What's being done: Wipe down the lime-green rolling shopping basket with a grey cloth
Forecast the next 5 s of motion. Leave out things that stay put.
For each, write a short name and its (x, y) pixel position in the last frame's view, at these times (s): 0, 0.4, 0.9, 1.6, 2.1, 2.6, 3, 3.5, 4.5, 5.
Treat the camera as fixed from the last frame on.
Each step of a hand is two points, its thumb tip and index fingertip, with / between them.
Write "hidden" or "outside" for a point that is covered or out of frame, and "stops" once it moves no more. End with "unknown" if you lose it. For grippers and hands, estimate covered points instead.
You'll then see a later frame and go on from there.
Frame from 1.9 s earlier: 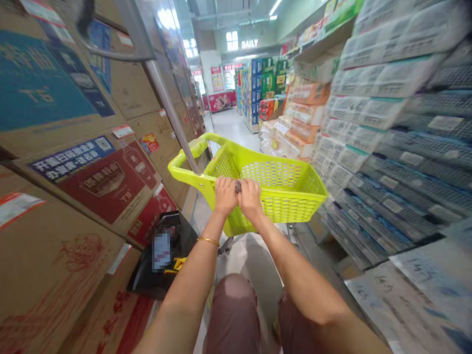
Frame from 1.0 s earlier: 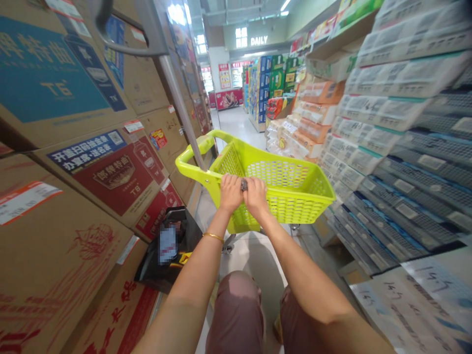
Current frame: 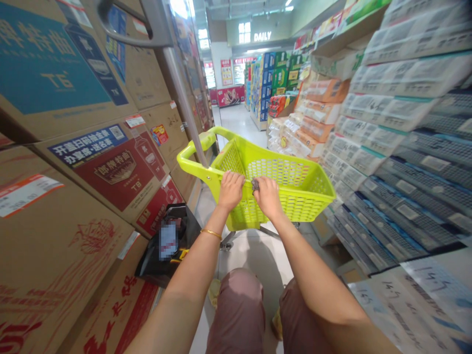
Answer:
small grey cloth: (255, 184) (256, 185) (254, 187) (237, 191) (240, 203) (241, 203) (236, 197) (243, 206) (245, 207) (238, 201)
left hand: (243, 181)/(245, 180) (241, 194)/(243, 185) (240, 211)/(242, 205) (238, 207)/(242, 208) (238, 209)/(241, 210) (238, 209)/(242, 210) (237, 208)/(241, 210) (237, 209)/(242, 207) (236, 219)/(239, 214) (237, 215)/(239, 212)
right hand: (257, 190)/(253, 179) (259, 191)/(255, 180) (258, 193)/(253, 181) (238, 199)/(231, 192) (241, 211)/(237, 207) (241, 209)/(238, 205) (237, 200)/(232, 194) (243, 212)/(240, 209) (246, 213)/(242, 207) (238, 208)/(235, 203)

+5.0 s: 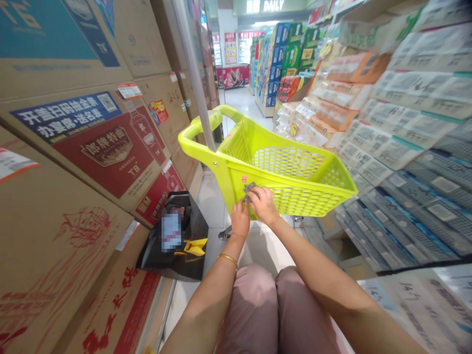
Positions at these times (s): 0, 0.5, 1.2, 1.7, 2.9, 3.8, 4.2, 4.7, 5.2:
small grey cloth: (249, 192) (250, 201) (250, 187) (252, 197) (251, 189) (255, 196) (258, 200) (259, 190) (256, 202)
left hand: (246, 207)/(248, 203) (244, 199)/(246, 195) (246, 197)/(248, 198) (246, 197)/(250, 196) (248, 198)/(250, 200) (248, 198)/(251, 196) (250, 210)/(252, 204) (254, 202)/(255, 203) (253, 203)/(254, 204)
right hand: (249, 199)/(245, 194) (251, 205)/(247, 203) (250, 193)/(247, 190) (253, 198)/(250, 196) (252, 194)/(248, 189) (257, 203)/(252, 200) (259, 206)/(255, 201) (260, 197)/(256, 191) (256, 205)/(253, 203)

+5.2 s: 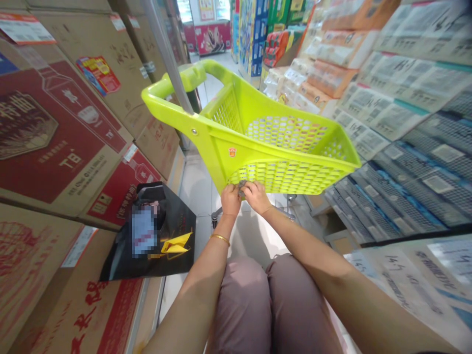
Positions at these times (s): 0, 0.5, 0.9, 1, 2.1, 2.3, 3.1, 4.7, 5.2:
small grey cloth: (242, 188) (243, 180) (242, 186) (243, 190) (244, 188) (245, 175) (244, 170) (258, 164) (257, 182)
right hand: (242, 192)/(239, 189) (245, 184)/(240, 179) (243, 191)/(240, 189) (244, 196)/(240, 193) (245, 193)/(241, 189) (247, 181)/(242, 174) (246, 177)/(239, 171) (260, 172)/(254, 166) (257, 188)/(253, 185)

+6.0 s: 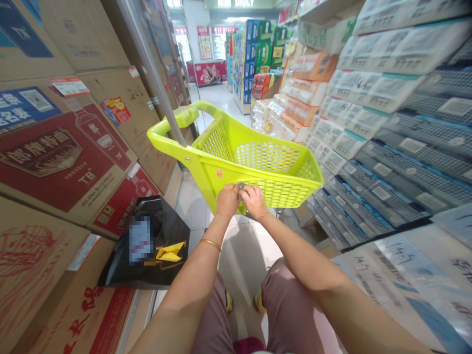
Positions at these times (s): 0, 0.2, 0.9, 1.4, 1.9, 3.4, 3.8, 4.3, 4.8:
small grey cloth: (241, 189) (241, 190) (241, 191) (244, 177) (240, 191) (242, 184) (242, 190) (242, 185) (241, 193)
right hand: (242, 196)/(238, 193) (242, 196)/(238, 193) (241, 198)/(238, 195) (245, 181)/(240, 177) (241, 199)/(238, 196) (244, 191)/(240, 186) (243, 198)/(239, 196) (244, 190)/(240, 187) (241, 200)/(238, 197)

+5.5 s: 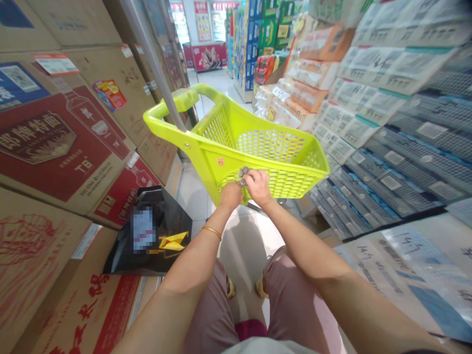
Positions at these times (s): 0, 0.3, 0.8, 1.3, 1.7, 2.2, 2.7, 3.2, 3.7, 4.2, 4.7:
small grey cloth: (243, 176) (243, 185) (246, 170) (244, 185) (247, 169) (244, 187) (252, 174) (246, 176) (246, 194) (246, 177) (245, 191)
right hand: (245, 181)/(240, 177) (243, 191)/(241, 189) (247, 176)/(242, 171) (244, 193)/(241, 191) (249, 173)/(243, 170) (245, 195)/(241, 192) (254, 180)/(249, 176) (248, 183)/(243, 179) (247, 200)/(243, 199) (249, 183)/(243, 179) (247, 198)/(243, 197)

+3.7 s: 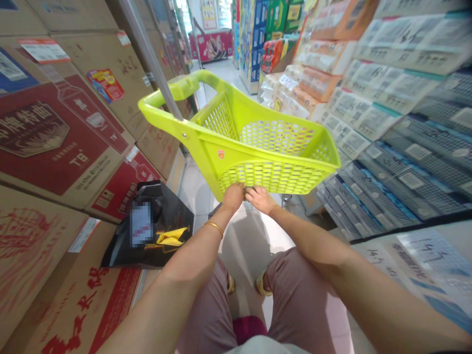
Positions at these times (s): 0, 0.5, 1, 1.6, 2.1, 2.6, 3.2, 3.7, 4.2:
small grey cloth: (246, 191) (246, 173) (246, 188) (246, 175) (243, 186) (245, 177) (248, 169) (248, 178) (252, 158)
left hand: (241, 189)/(243, 190) (240, 189)/(242, 190) (241, 189)/(242, 190) (240, 190)/(242, 191) (239, 190)/(241, 191) (239, 191)/(240, 192) (242, 189)/(241, 191) (242, 181)/(243, 177) (241, 177)/(244, 177)
right hand: (247, 196)/(244, 195) (249, 178)/(243, 175) (247, 195)/(244, 193) (249, 181)/(244, 177) (246, 191)/(243, 189) (247, 183)/(242, 180) (249, 175)/(244, 171) (249, 184)/(246, 181) (252, 166)/(246, 163)

